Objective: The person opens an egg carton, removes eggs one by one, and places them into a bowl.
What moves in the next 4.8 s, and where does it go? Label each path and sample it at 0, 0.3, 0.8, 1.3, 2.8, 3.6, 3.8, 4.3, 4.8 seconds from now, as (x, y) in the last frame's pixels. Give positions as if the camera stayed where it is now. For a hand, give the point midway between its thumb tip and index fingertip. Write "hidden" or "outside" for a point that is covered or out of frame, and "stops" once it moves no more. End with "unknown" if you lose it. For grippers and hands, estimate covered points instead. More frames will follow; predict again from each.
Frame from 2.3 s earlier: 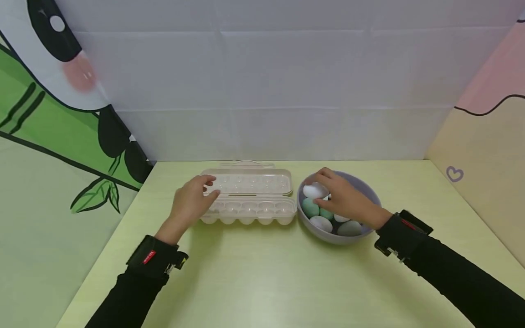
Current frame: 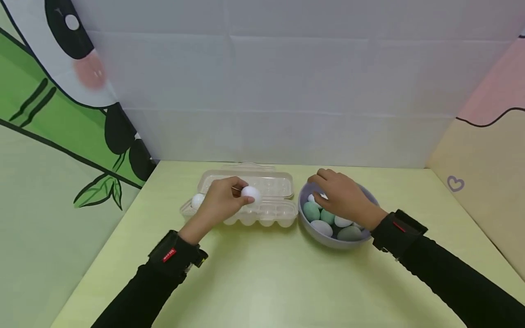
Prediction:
white egg: (250, 195) (274, 203) (284, 203) (287, 197) (333, 196) (333, 197) (333, 197) (333, 197) hidden
white egg: (199, 200) (199, 200) (199, 200) (199, 200) (201, 199) (205, 186) (222, 180) (281, 197) (292, 192)
left hand: (244, 195) (265, 201) (273, 200) (263, 195) (197, 195) (203, 184) (218, 179) (272, 195) (273, 191)
right hand: (304, 189) (282, 201) (274, 204) (279, 199) (324, 196) (326, 187) (322, 184) (281, 201) (284, 195)

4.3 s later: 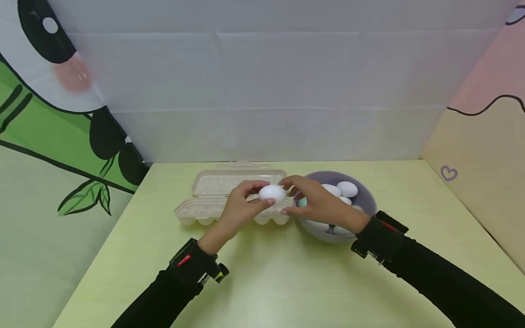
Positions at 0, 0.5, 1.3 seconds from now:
white egg: (272, 194) (283, 188) (307, 208)
left hand: (264, 193) (265, 188) (215, 204)
right hand: (274, 198) (277, 192) (301, 208)

